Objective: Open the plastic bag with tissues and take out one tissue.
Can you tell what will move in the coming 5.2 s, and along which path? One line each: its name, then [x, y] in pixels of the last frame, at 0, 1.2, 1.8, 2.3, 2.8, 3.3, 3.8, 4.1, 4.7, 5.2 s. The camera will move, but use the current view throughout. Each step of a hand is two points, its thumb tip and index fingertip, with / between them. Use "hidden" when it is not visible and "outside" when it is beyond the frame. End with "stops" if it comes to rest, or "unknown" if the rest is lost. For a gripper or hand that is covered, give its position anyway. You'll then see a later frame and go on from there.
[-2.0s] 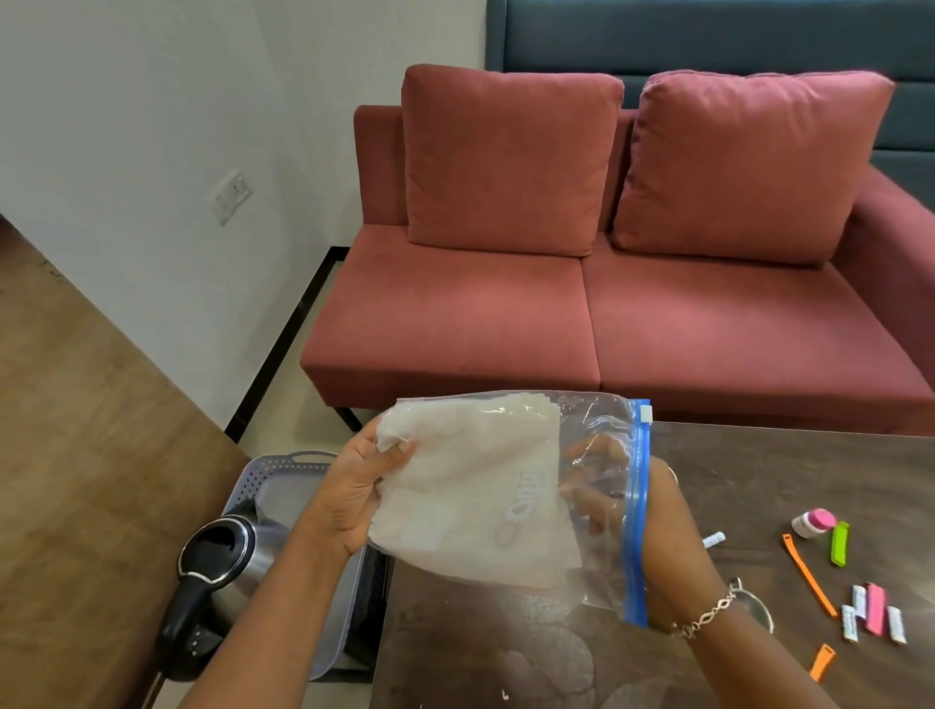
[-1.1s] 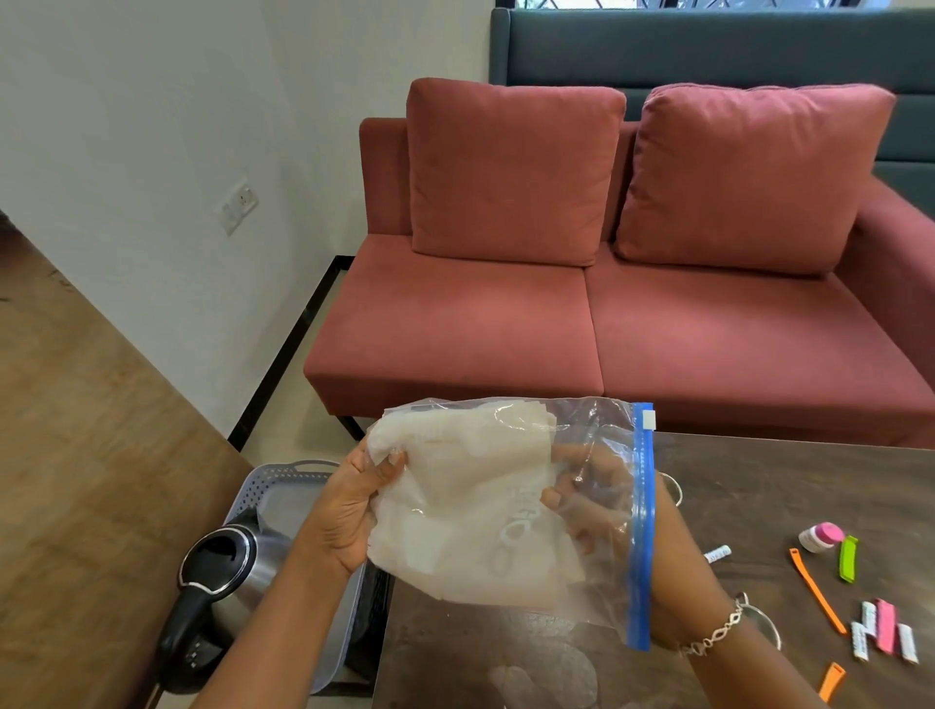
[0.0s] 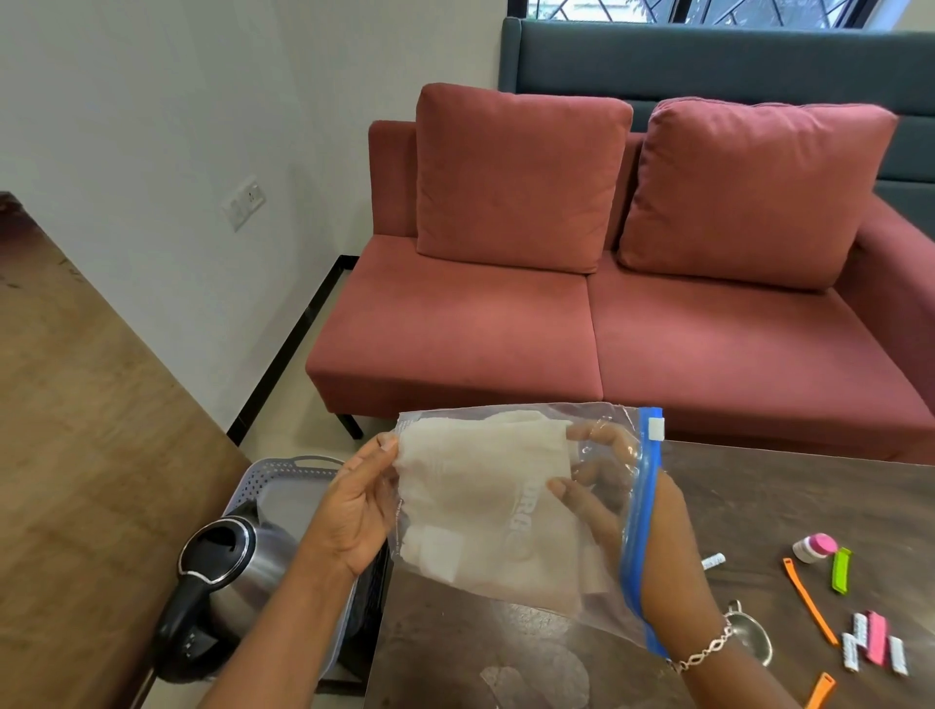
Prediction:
clear zip bag of tissues with blue seal: [520, 515] [502, 495] [497, 481] [494, 470] [479, 454] [471, 435] [537, 475] [547, 527] [567, 503] [560, 494]
left hand: [397, 445]/[415, 432] [382, 444]/[388, 445] [382, 451]/[394, 430] [379, 452]/[396, 430] [369, 458]/[381, 438] [375, 460]/[390, 443] [445, 384]/[447, 367] [601, 479]/[581, 454] [551, 433]/[548, 442] [534, 433]/[537, 439]
right hand: [546, 473]/[551, 448] [548, 476]/[547, 474] [589, 470]/[597, 472] [621, 429]/[622, 424] [620, 393]/[595, 376] [581, 454]/[585, 428] [617, 456]/[598, 450] [598, 463]/[590, 461] [580, 455]/[582, 452] [573, 449]/[565, 454]

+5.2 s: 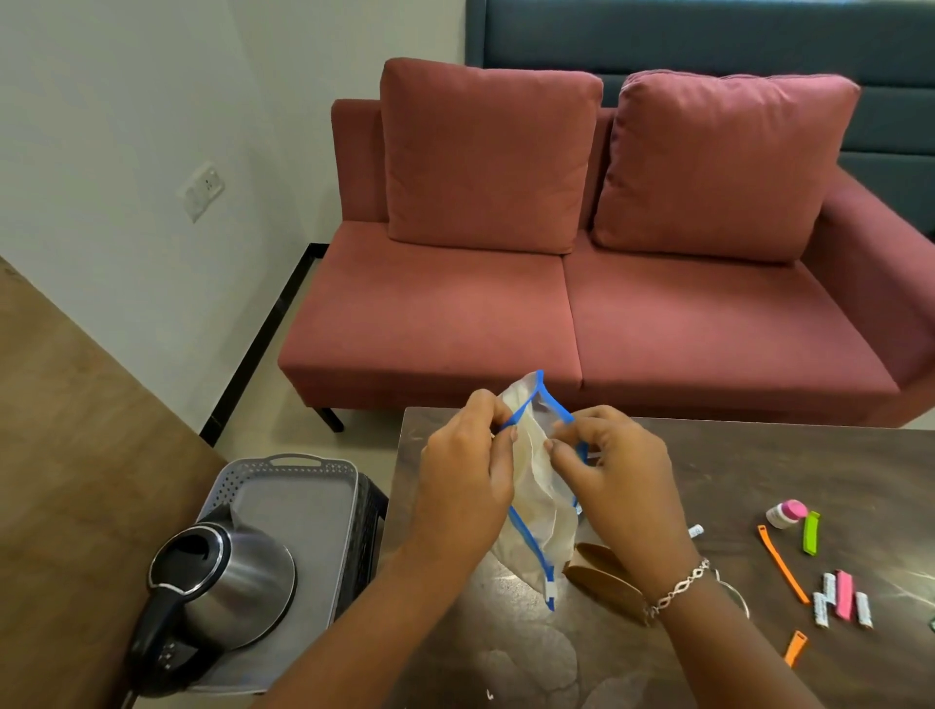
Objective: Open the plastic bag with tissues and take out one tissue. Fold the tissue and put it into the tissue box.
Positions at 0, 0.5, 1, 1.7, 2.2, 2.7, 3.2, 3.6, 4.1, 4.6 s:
clear zip bag of tissues with blue seal: [535, 494] [532, 511] [515, 524] [487, 478] [436, 688] [470, 676] [475, 662] stops
single white tissue: hidden [546, 475] [639, 432] [665, 446] [656, 477] [662, 511] [684, 528] [634, 517] [610, 505] [612, 487]
left hand: [510, 425]/[513, 431] [493, 434]/[508, 401] [479, 444]/[502, 407] [469, 469]/[472, 449] [466, 614]/[489, 617] [489, 593]/[506, 593] [568, 458]/[579, 473] [598, 501]/[597, 490] [551, 487]/[540, 458] [543, 492]/[548, 471]
right hand: [550, 439]/[543, 444] [559, 448]/[548, 453] [704, 356]/[694, 366] [713, 371]/[705, 381] [684, 415]/[678, 417] [682, 455]/[677, 461] [686, 485]/[692, 503] [700, 477]/[660, 486] [686, 506]/[669, 466] [687, 485]/[682, 464]

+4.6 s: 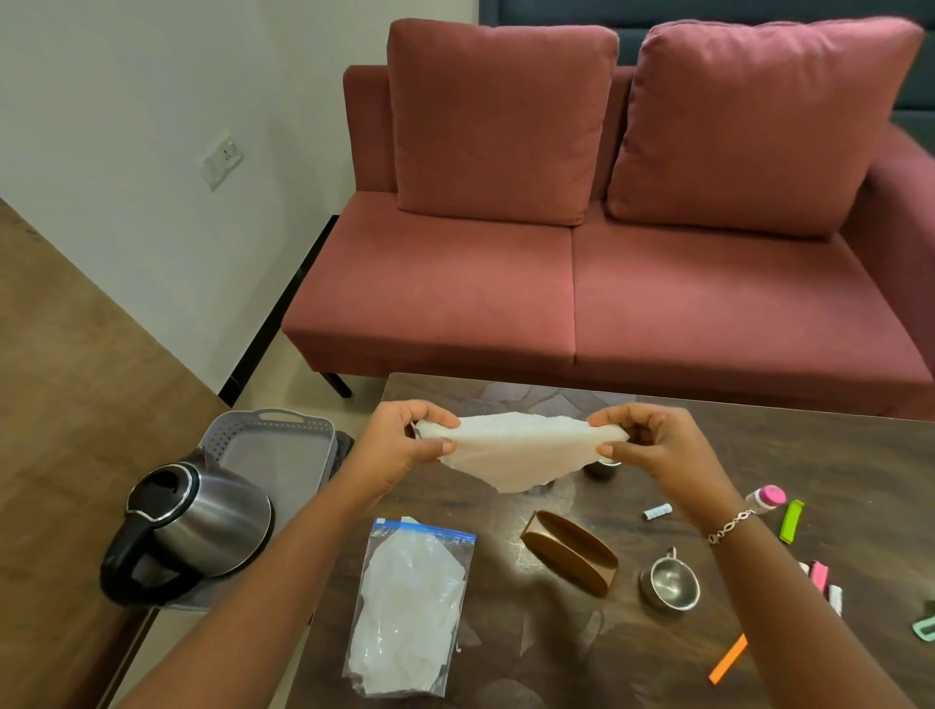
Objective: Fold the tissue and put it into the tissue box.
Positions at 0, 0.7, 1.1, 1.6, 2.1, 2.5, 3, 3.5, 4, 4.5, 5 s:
single white tissue: [519, 446] [580, 447] [569, 488] [552, 466] [577, 492] [559, 518] [552, 530] [551, 530] [543, 533] [446, 472] [441, 430]
brown wooden tissue holder: [570, 553] [570, 553] [570, 553] [570, 553] [570, 553] [570, 553] [570, 553] [570, 553] [546, 546] [449, 484] [446, 443]
left hand: [451, 446]/[458, 427] [549, 440]/[542, 387] [557, 462]/[566, 444] [535, 458]/[533, 437] [508, 546]/[493, 481] [518, 561]/[513, 496] [510, 571]/[510, 505] [507, 579]/[502, 502] [490, 575]/[481, 504] [444, 545]/[433, 484] [423, 538]/[414, 485]
right hand: [597, 449]/[588, 427] [578, 400]/[567, 395] [572, 403]/[564, 398] [585, 451]/[592, 453] [610, 487]/[611, 484] [588, 522]/[590, 521] [581, 535]/[581, 518] [566, 568]/[584, 512] [576, 543]/[570, 520] [474, 466]/[467, 452] [463, 427]/[457, 412]

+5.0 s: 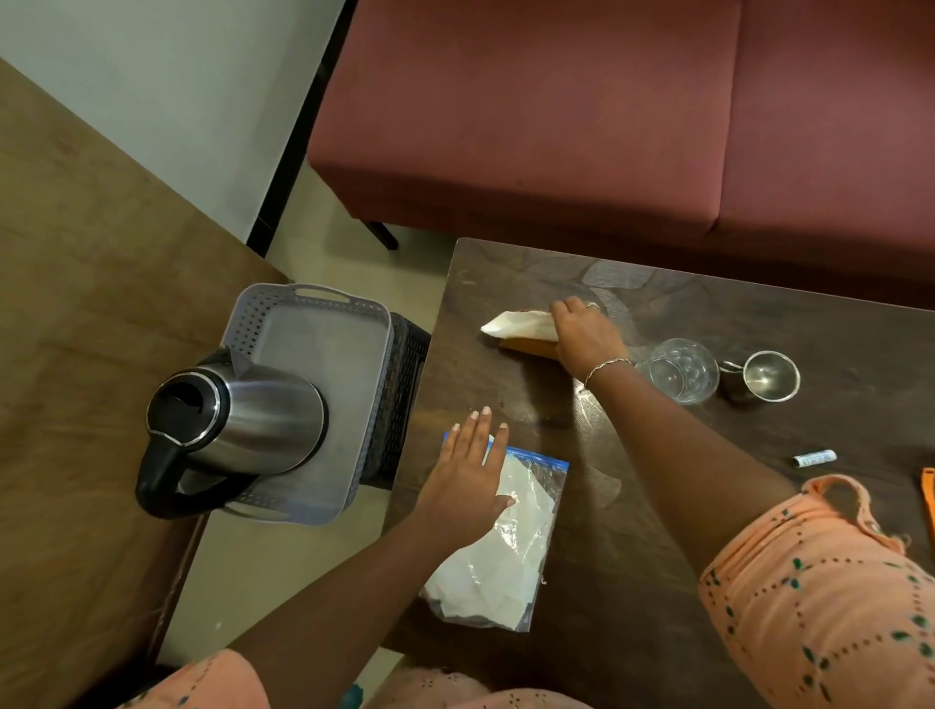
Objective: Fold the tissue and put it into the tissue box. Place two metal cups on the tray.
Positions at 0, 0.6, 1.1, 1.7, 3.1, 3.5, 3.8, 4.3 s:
single white tissue: [526, 325] [540, 327] [551, 330] stops
brown wooden tissue holder: [535, 346] [542, 352] [553, 354] stops
small steel cup with handle: [765, 379] [765, 379] [765, 379] [765, 379] [765, 379] [765, 379] [765, 380] [743, 395]
small steel cup with handle: [827, 561] [827, 561] [827, 561] [827, 561] [850, 572] [837, 560] [843, 572] [908, 597]
left hand: [515, 485]/[502, 415] [445, 483]/[437, 434] [431, 518]/[421, 469] [459, 545]/[450, 480] [741, 532]/[720, 472] [771, 416]/[756, 378] [746, 376]/[740, 345] [735, 426]/[729, 428]
right hand: [567, 335]/[558, 312] [566, 358]/[571, 333] [558, 503]/[567, 499] [593, 532]/[608, 521] [884, 537]/[843, 505] [862, 537]/[842, 534] [876, 590]/[880, 606] [891, 641]/[909, 663]

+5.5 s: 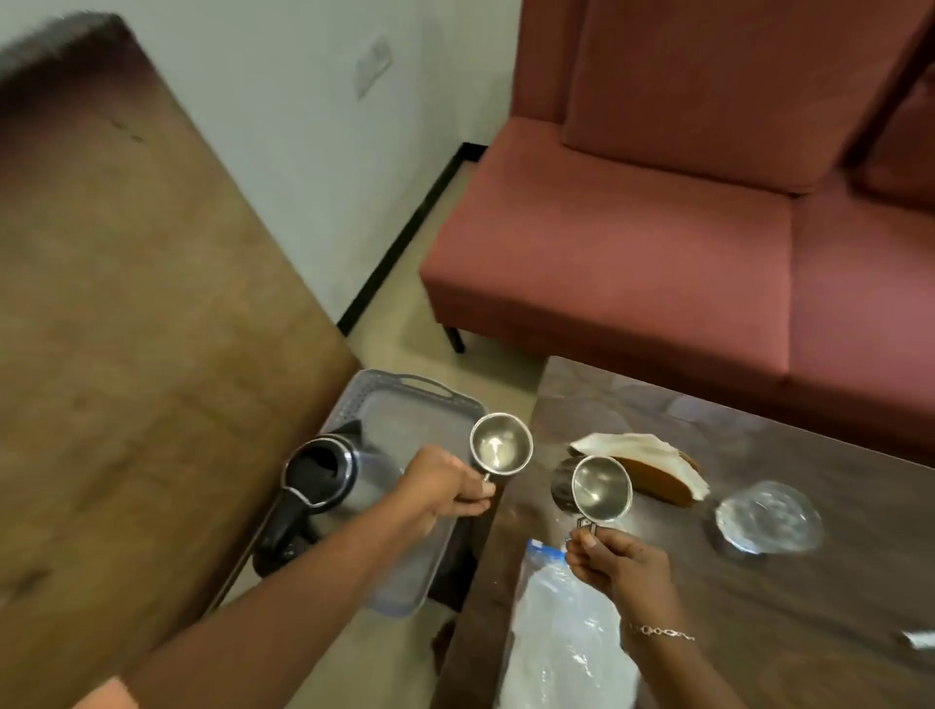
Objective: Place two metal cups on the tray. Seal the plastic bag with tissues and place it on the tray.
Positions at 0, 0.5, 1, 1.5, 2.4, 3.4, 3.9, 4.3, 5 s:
clear zip bag of tissues with blue seal: [567, 643] [567, 643] [567, 643] [567, 643] [567, 643] [584, 661] [767, 679] outside hidden
small steel cup with handle: [501, 444] [370, 365] [373, 393] [373, 396] [379, 404] stops
small steel cup with handle: [598, 488] [446, 409] [415, 404] [410, 407] [417, 415] stops
left hand: [484, 487]/[477, 478] [356, 398]/[355, 394] [367, 421]/[358, 413] [366, 428]/[367, 418] [508, 576]/[500, 531] outside/[545, 631] [575, 529]/[560, 483] [712, 492]/[726, 485] outside
right hand: [572, 535]/[562, 534] [429, 444]/[424, 446] [403, 436]/[402, 435] [401, 433]/[398, 432] [616, 571]/[613, 557] [609, 695]/[628, 695] [755, 681]/[804, 706] [876, 678]/[900, 687] outside

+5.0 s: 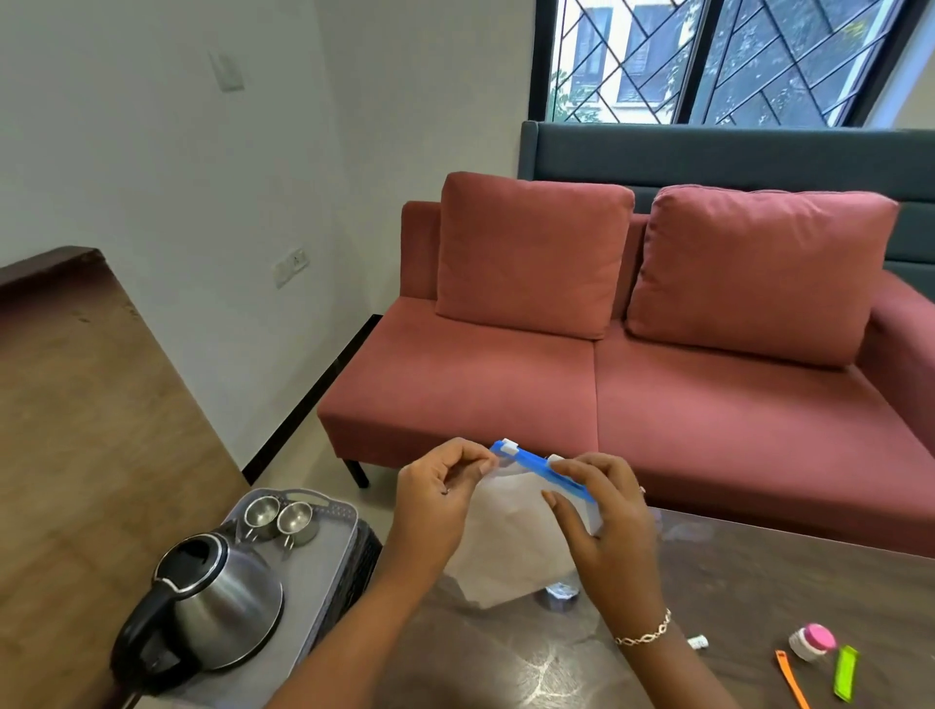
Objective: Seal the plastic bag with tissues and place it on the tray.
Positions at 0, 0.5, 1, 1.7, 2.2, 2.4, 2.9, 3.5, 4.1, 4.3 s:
clear zip bag of tissues with blue seal: [519, 529] [526, 548] [536, 551] [555, 568] [554, 557] [556, 560] [571, 529] [558, 529] [544, 521] [541, 500]
left hand: [487, 461]/[499, 466] [502, 461]/[510, 462] [523, 467]/[538, 465] [539, 471]/[558, 471] [545, 483]/[555, 488] [547, 479]/[557, 483] [528, 451]/[538, 464] [495, 440]/[500, 454] [463, 419]/[475, 429] [441, 411]/[453, 420]
right hand: [549, 489]/[553, 466] [566, 495]/[562, 493] [579, 506]/[570, 480] [575, 480]/[586, 450] [562, 483]/[558, 487] [569, 481]/[565, 489] [607, 490]/[606, 496] [638, 498]/[637, 504] [641, 483]/[638, 481] [599, 528]/[594, 477]

